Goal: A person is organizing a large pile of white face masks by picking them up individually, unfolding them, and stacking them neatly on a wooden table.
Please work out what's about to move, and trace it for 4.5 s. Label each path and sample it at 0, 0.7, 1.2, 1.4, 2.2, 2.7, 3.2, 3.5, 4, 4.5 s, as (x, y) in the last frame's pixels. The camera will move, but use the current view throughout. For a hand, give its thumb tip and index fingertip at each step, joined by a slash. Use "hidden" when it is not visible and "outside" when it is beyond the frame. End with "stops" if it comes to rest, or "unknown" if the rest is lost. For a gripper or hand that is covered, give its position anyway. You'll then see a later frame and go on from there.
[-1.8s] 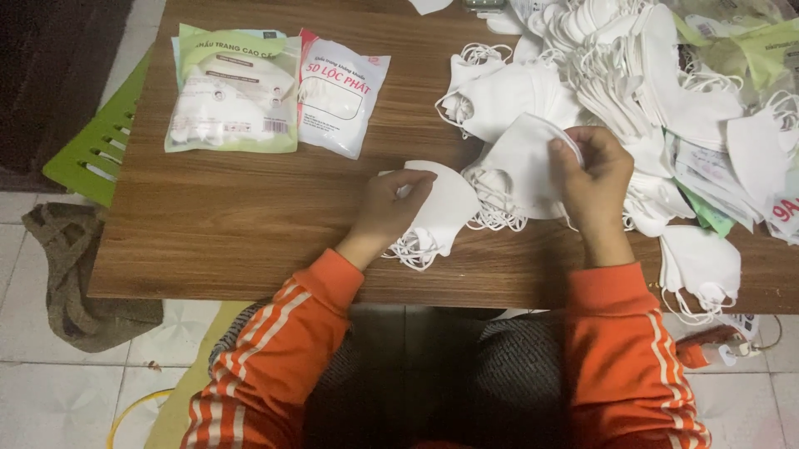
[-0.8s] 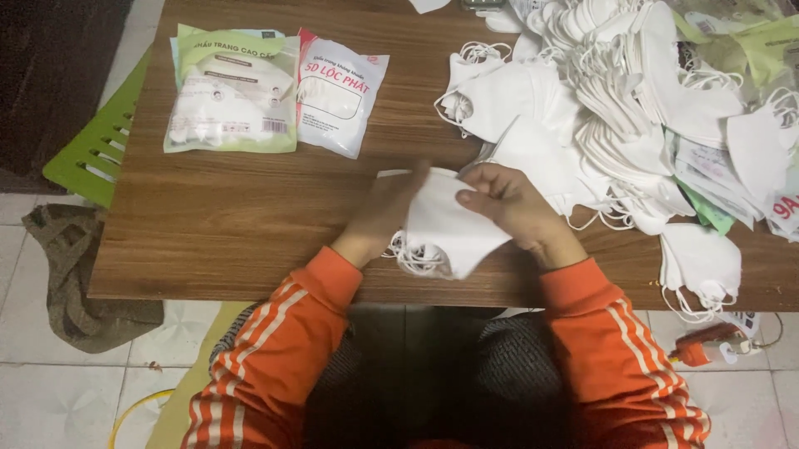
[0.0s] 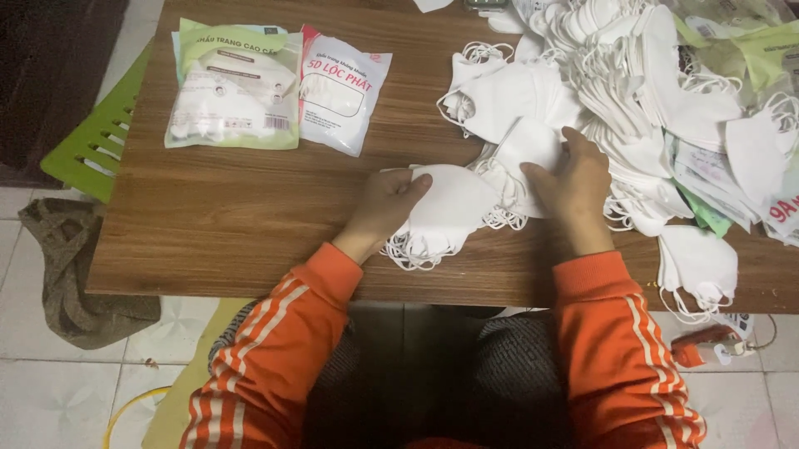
stack of white face masks: (439, 210) (438, 205) (424, 215) (424, 218) (435, 203) (433, 210) (430, 207) (445, 207) (447, 209) (449, 215)
white face mask: (527, 160) (535, 156) (474, 215) (469, 219) (450, 195) hidden hidden hidden hidden hidden
white face mask: hidden hidden (530, 156) (530, 156) (530, 156) (522, 166) (476, 200) (460, 203) (456, 206) (454, 215)
left hand: (422, 179)/(424, 187) (424, 173)/(424, 181) (431, 183)/(438, 189) (435, 187)/(441, 191) (422, 164)/(426, 171) (420, 179)/(417, 181) (425, 168)/(434, 173) stops
right hand: (530, 169)/(566, 134) (549, 145)/(574, 128) (472, 203)/(478, 188) (468, 205)/(475, 191) (552, 154)/(559, 146) (540, 160)/(557, 145) (490, 188)/(495, 175) (468, 191)/(476, 181) (464, 197)/(472, 186) (459, 206)/(467, 192)

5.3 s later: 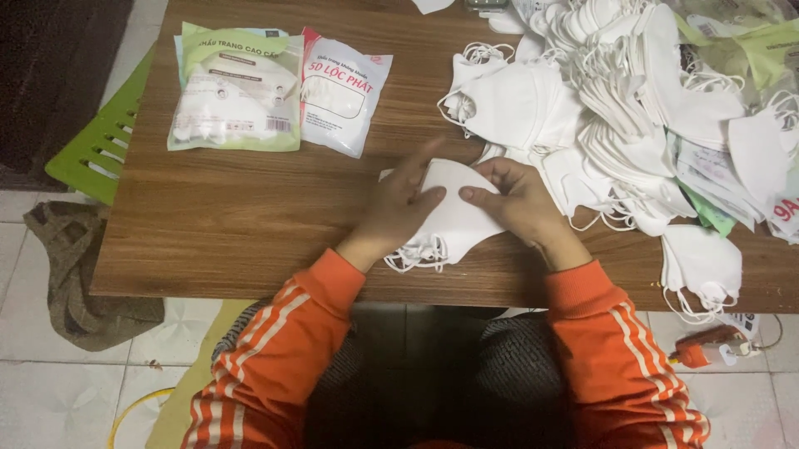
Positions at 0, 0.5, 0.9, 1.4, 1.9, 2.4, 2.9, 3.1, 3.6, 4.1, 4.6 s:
stack of white face masks: (449, 210) (427, 182) (429, 184) (415, 166) (408, 159) (404, 161) (404, 168) (407, 164) (408, 162) (412, 165) (433, 176)
bunch of white face masks: (509, 104) (509, 104) (509, 104) (509, 104) (511, 99) (523, 93) (550, 181) (557, 177) (584, 176) stops
white face mask: hidden hidden hidden hidden hidden hidden hidden (536, 162) (536, 163) (531, 167) (500, 211)
left hand: (446, 188)/(446, 140) (400, 164)/(416, 146) (408, 164)/(422, 152) (385, 155)/(397, 132) (375, 151)/(383, 129) (370, 153)/(378, 131) (375, 154)/(385, 132) (376, 152)/(386, 132) (381, 154)/(389, 133) (390, 155)/(398, 136) (419, 167)/(427, 158)
right hand: (462, 196)/(468, 181) (551, 154)/(555, 148) (521, 165)/(528, 142) (547, 157)/(557, 142) (513, 121)/(568, 97) (526, 121)/(543, 116) (548, 183)/(569, 165) (560, 179)/(589, 154) (563, 181)/(581, 170) (575, 162)/(566, 148) (521, 188)/(519, 180)

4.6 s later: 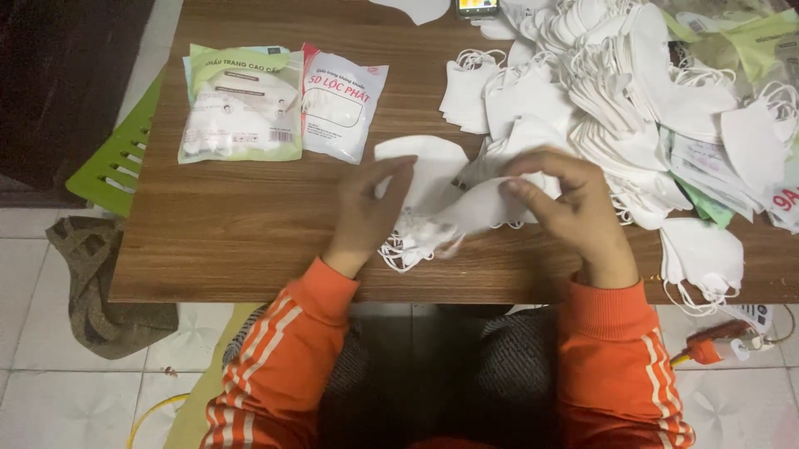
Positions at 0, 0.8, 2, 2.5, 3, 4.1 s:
stack of white face masks: (422, 177) (428, 210) (420, 194) (420, 192) (416, 191) (396, 162)
bunch of white face masks: (527, 147) (527, 147) (527, 147) (526, 170) (528, 169) (547, 157)
white face mask: (487, 207) (461, 238) (426, 198) hidden hidden hidden
left hand: (408, 170)/(415, 161) (446, 205)/(449, 200) (396, 175)/(410, 159) (393, 173)/(409, 160) (392, 172)/(406, 158) (370, 163)/(377, 146)
right hand: (505, 184)/(503, 177) (465, 209)/(465, 196) (543, 178)/(571, 149) (537, 180)/(571, 142) (556, 162)/(582, 122) (587, 130)/(609, 124)

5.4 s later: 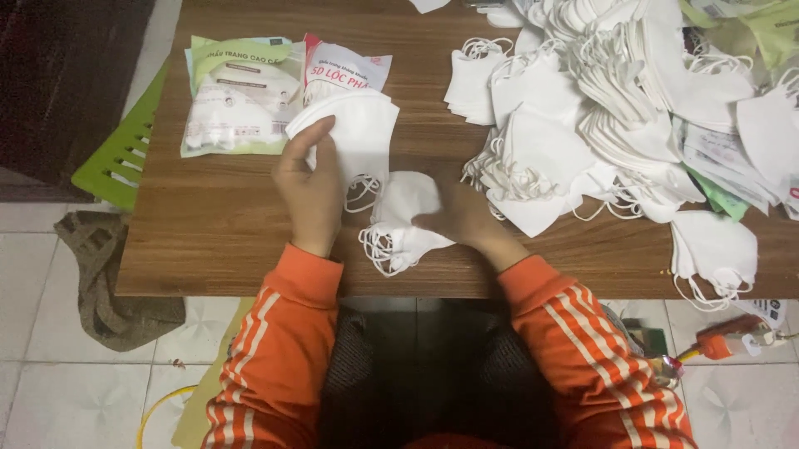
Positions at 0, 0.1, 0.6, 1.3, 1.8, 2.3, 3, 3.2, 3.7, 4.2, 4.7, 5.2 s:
stack of white face masks: (356, 137) (357, 137) (407, 165) (426, 189) (428, 190) (425, 189) (433, 196) (434, 196) (432, 196) (418, 194) (435, 204) (438, 204)
small pile of white face masks: (409, 220) (414, 222) (549, 155) (563, 150) stops
white face mask: hidden hidden hidden (551, 150) (549, 151) (521, 165) (440, 196) (438, 196) (437, 197) hidden hidden hidden
white face mask: hidden hidden hidden hidden hidden hidden hidden (550, 150) (553, 148) (479, 202) (455, 211) (447, 211)
left hand: (324, 138)/(332, 117) (326, 138)/(334, 117) (378, 154)/(387, 135) (406, 169)/(415, 153) (408, 170)/(415, 156) (408, 164)/(414, 154) (407, 162)/(412, 160) (405, 161)/(412, 161) (401, 162)/(410, 163) (406, 162)/(413, 161) (414, 166)/(423, 166) (419, 170)/(427, 170)
right hand: (414, 223)/(435, 187) (420, 220)/(436, 185) (560, 161)/(595, 127) (561, 165)/(595, 121) (566, 162)/(593, 127) (555, 140)/(564, 126) (542, 140)/(545, 125) (557, 152)/(591, 125) (571, 140)/(582, 125) (490, 173)/(491, 160) (459, 183)/(464, 175) (453, 185)/(457, 176)

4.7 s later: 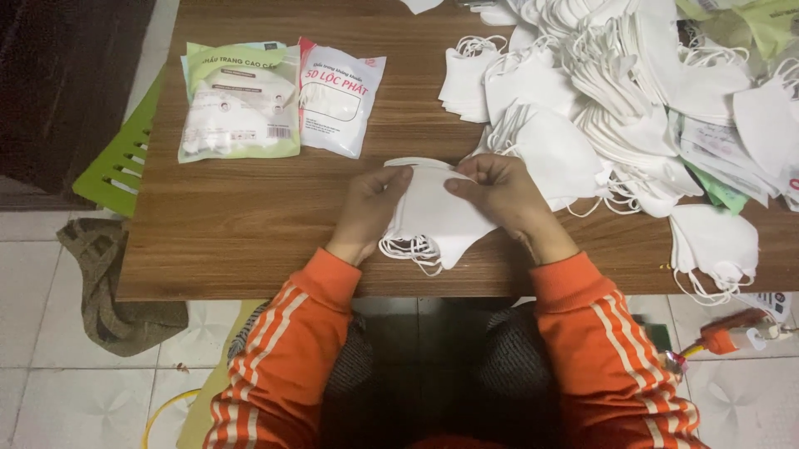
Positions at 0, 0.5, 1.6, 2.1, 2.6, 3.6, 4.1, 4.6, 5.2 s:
white face mask: (447, 215) (439, 215) (431, 204) hidden hidden hidden hidden hidden hidden
white face mask: (556, 150) (556, 150) (540, 154) (540, 150) (536, 150) (520, 162) (448, 211) (441, 214) (436, 201)
right hand: (450, 187)/(455, 179) (444, 189)/(448, 180) (549, 149)/(584, 124) (552, 144)/(585, 114) (573, 135)/(588, 112) (549, 139)/(555, 125) (458, 182)/(460, 172) (450, 181)/(453, 172) (545, 150)/(581, 120)

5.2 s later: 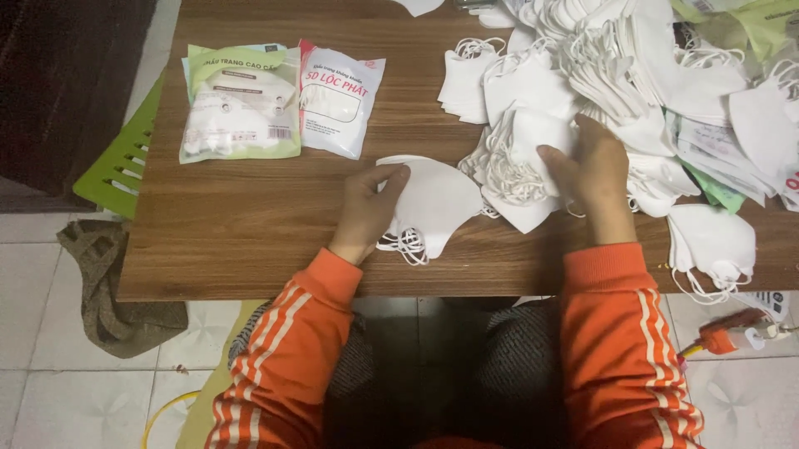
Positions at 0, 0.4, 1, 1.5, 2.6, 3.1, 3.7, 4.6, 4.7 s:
stack of white face masks: (431, 202) (431, 204) (426, 202) (427, 203) (433, 201) (433, 204) (412, 204) (435, 207) (435, 207)
white face mask: (539, 150) (540, 148) (522, 155) (441, 203) (440, 201) (440, 203) hidden hidden hidden
white face mask: hidden hidden hidden hidden (541, 146) (542, 146) (469, 195) (447, 204) (445, 204)
right hand: (542, 152)/(577, 122) (540, 152)/(579, 124) (545, 133)/(562, 123) (456, 179)/(465, 170) (550, 151)/(585, 124) (553, 147)/(581, 120) (482, 167)/(488, 155) (472, 168)/(472, 162) (522, 141)/(523, 132)

